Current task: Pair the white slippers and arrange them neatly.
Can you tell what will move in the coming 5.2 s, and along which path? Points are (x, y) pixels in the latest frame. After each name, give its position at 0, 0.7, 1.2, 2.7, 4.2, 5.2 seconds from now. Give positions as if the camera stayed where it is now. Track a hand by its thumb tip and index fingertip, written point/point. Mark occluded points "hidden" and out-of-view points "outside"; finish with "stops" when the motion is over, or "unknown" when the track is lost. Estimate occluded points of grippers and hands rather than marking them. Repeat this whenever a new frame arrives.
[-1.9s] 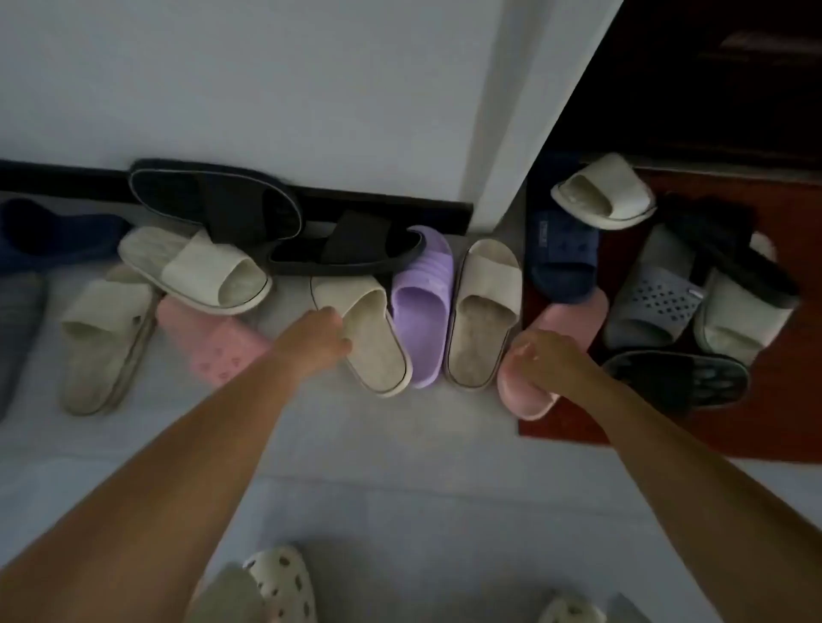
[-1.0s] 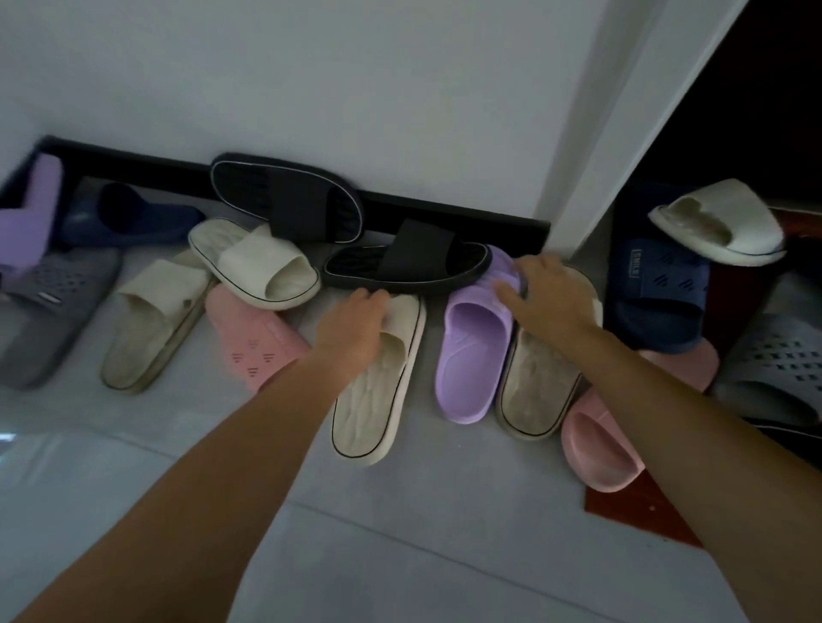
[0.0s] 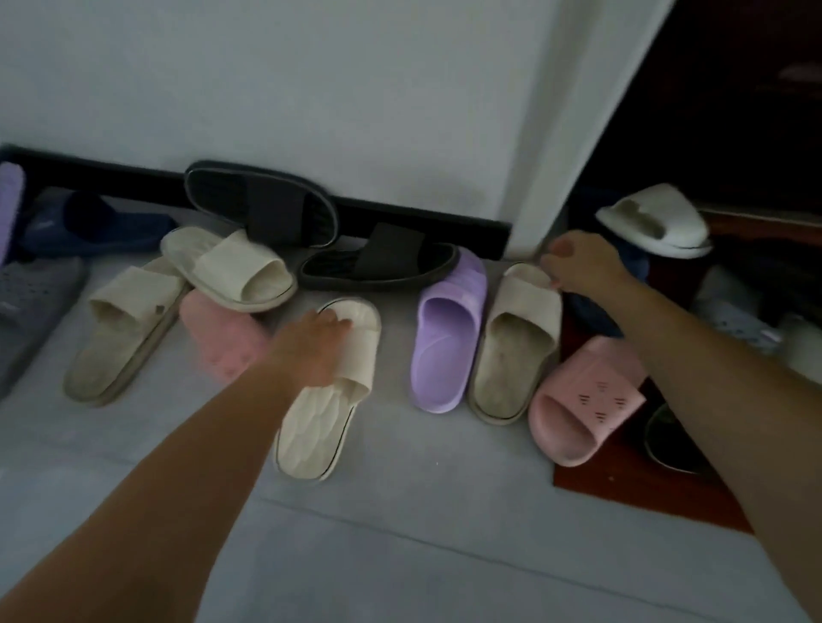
white slipper with black trim: (329, 388) (452, 333) (410, 336) (341, 542) (462, 573) (448, 564)
white slipper with black trim: (655, 224) (648, 224) (662, 241) (438, 569) (362, 381) (362, 381)
left hand: (340, 371)/(350, 320) (448, 330)/(461, 267) (407, 335)/(419, 270) (318, 547)/(343, 475) (464, 588)/(481, 512) (696, 458)/(677, 391)
right hand: (542, 257)/(545, 261) (634, 224)/(687, 219) (632, 218)/(653, 241) (454, 563)/(489, 570) (605, 589)/(622, 544) outside

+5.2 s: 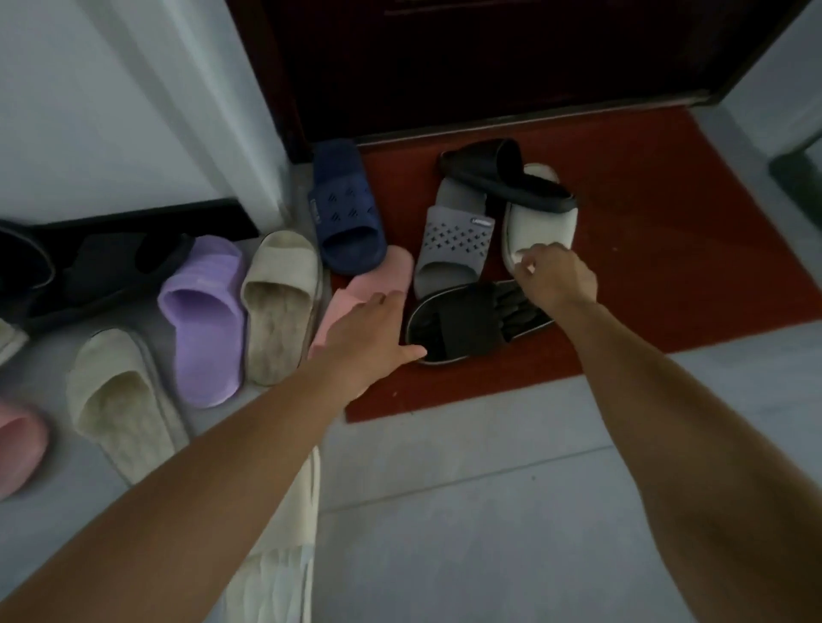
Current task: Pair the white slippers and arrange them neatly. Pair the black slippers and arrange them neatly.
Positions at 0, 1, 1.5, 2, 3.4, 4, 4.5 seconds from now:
white slipper with black trim: (276, 546) (276, 546) (276, 546) (289, 545) (528, 540) (529, 528) (529, 528)
white slipper with black trim: (539, 225) (582, 238) (509, 350) (374, 542) (614, 544) (612, 499) (612, 499)
left hand: (425, 345)/(402, 295) (427, 316)/(405, 279) (325, 451)/(317, 409) (288, 503)/(285, 454) (490, 448)/(475, 407) (420, 430)/(414, 404) (404, 375)/(394, 345)
right hand: (524, 259)/(526, 260) (618, 214)/(628, 217) (567, 248)/(586, 264) (357, 493)/(370, 436) (572, 527)/(550, 424) (460, 461)/(450, 386) (480, 298)/(485, 291)

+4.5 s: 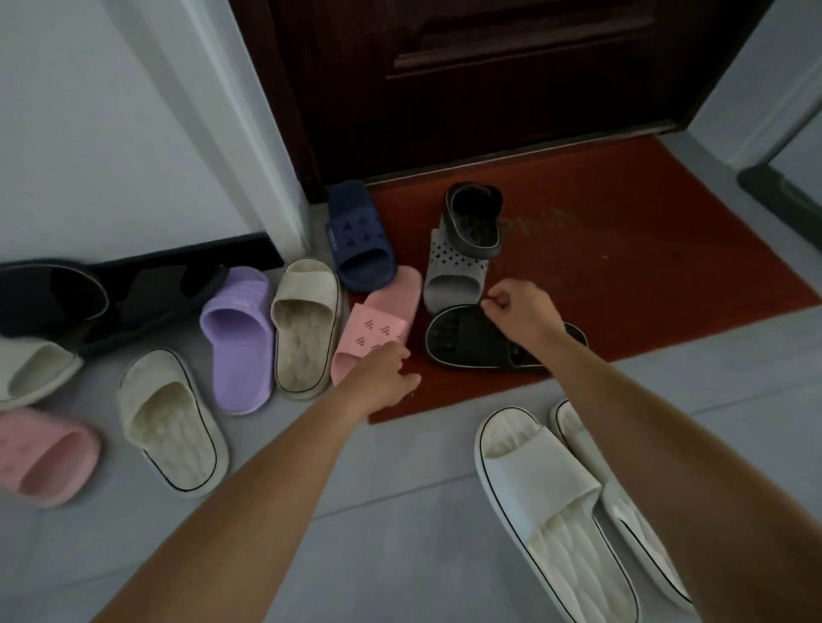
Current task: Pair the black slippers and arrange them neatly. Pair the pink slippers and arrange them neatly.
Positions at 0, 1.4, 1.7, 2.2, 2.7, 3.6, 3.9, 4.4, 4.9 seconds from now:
black slipper with white trim: (501, 338) (496, 346) (508, 304) (408, 362) (419, 517) (497, 521) (472, 440) stops
black slipper with white trim: (473, 218) (388, 314) (369, 322) (316, 365) (320, 522) (411, 554) (421, 546) stops
left hand: (418, 372)/(408, 349) (384, 325)/(379, 309) (366, 338)/(361, 326) (309, 394)/(306, 373) (312, 558)/(311, 535) (389, 553)/(396, 467) (374, 508)/(365, 443) (170, 475)/(145, 436) (106, 442)/(101, 401)
right hand: (482, 300)/(486, 295) (523, 343)/(521, 307) (531, 308)/(533, 296) (421, 383)/(418, 364) (427, 551)/(430, 530) (526, 498)/(477, 434) (440, 521)/(423, 413) (247, 489)/(241, 418) (236, 483)/(234, 409)

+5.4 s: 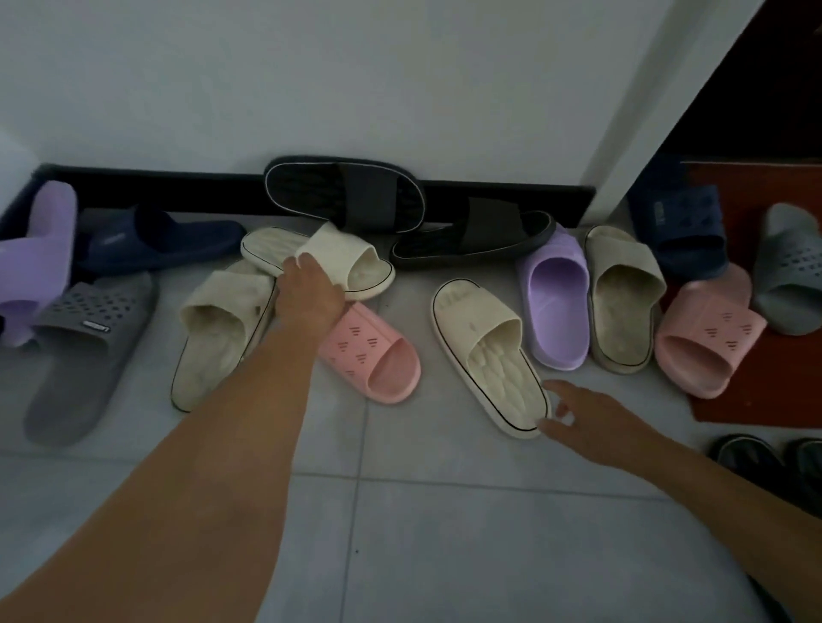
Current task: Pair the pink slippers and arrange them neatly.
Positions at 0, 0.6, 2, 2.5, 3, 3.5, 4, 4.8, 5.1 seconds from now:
white slipper with black trim: (489, 357) (486, 354) (555, 494) (596, 517) (595, 512) (593, 511) (632, 530) (682, 536) (682, 536)
white slipper with black trim: (319, 261) (320, 264) (457, 486) (507, 522) (506, 516) (506, 517) (547, 541) (590, 532) (590, 532)
left hand: (338, 284)/(307, 265) (352, 274)/(298, 247) (490, 512)/(480, 467) (553, 533)/(540, 511) (559, 529)/(547, 508) (559, 528)/(556, 505) (606, 547)/(608, 531) (585, 457)/(582, 451) (468, 410)/(464, 390)
right hand: (535, 422)/(539, 378) (476, 325)/(480, 328) (556, 511)/(546, 504) (574, 521)/(582, 514) (584, 526)/(582, 515) (584, 528)/(588, 518) (636, 555)/(650, 552) (598, 466)/(583, 446) (528, 439)/(514, 417)

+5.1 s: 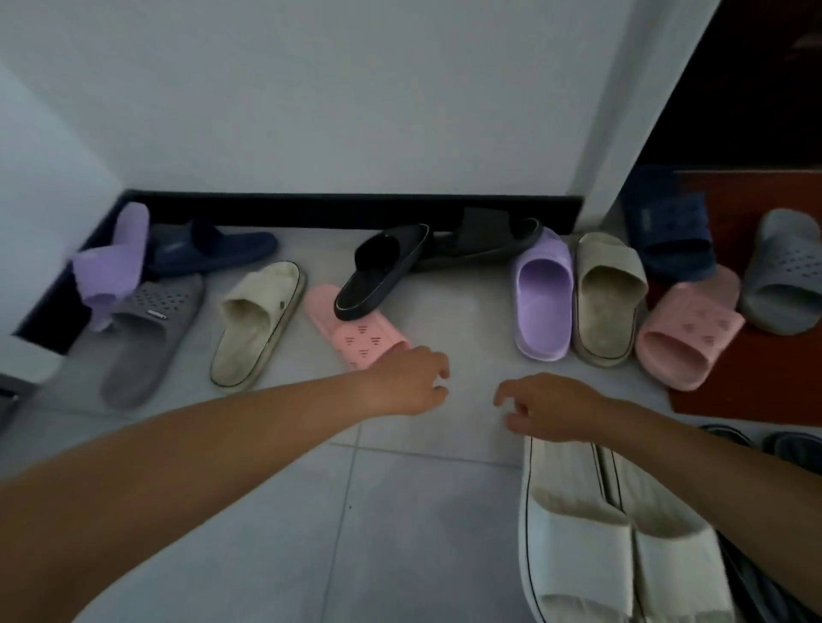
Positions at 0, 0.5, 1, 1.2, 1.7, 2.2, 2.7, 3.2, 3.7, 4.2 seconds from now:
black slipper with white trim: (381, 268) (381, 268) (381, 268) (381, 268) (381, 268) (386, 273) (418, 274) stops
pink slipper: (357, 334) (357, 334) (359, 340) (362, 340) (361, 338) (395, 349) (524, 345) (540, 351) (365, 446) (318, 451)
pink slipper: (690, 328) (690, 328) (690, 328) (688, 326) (686, 327) (689, 326) (686, 329) (629, 351) (474, 441) (441, 467)
left hand: (445, 385)/(445, 370) (390, 323)/(378, 297) (399, 349)/(388, 335) (398, 346)/(377, 321) (400, 345)/(366, 314) (425, 355)/(391, 321) (553, 343)/(518, 296) (546, 381)/(560, 309) (392, 474)/(361, 402) (354, 445)/(303, 423)
right hand: (499, 413)/(490, 396) (541, 343)/(543, 329) (607, 320)/(622, 315) (639, 312)/(677, 288) (647, 330)/(699, 297) (647, 333)/(695, 294) (654, 333)/(703, 295) (608, 369)/(633, 309) (463, 448)/(463, 406) (424, 454)/(424, 446)

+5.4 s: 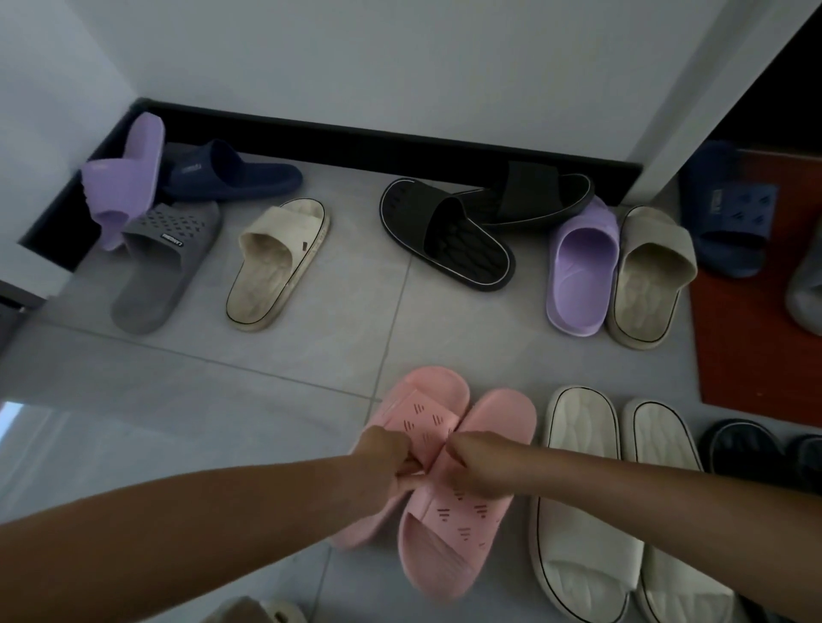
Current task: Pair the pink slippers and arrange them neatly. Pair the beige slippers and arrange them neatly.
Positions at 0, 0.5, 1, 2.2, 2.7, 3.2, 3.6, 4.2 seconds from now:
pink slipper: (402, 452) (414, 484) (415, 481) hidden (422, 444) (422, 444) (422, 444) hidden
pink slipper: (466, 493) (495, 486) (492, 489) (506, 432) stops
beige slipper: (650, 276) (650, 276) (650, 276) (650, 276) (667, 270) (562, 267) (379, 291) (325, 276)
left hand: (409, 457)/(418, 450) (454, 517)/(454, 505) (460, 436)/(466, 443) (669, 284)/(644, 272) (477, 265)/(451, 250) (332, 256)/(323, 240) (319, 238)/(317, 232) (289, 251)/(291, 255)
right hand: (451, 468)/(459, 469) (481, 474)/(496, 467) (476, 439)/(481, 437) (691, 281)/(690, 280) (616, 246)/(618, 249) (581, 230)/(554, 246) (401, 265)/(388, 268) (318, 258)/(312, 255)

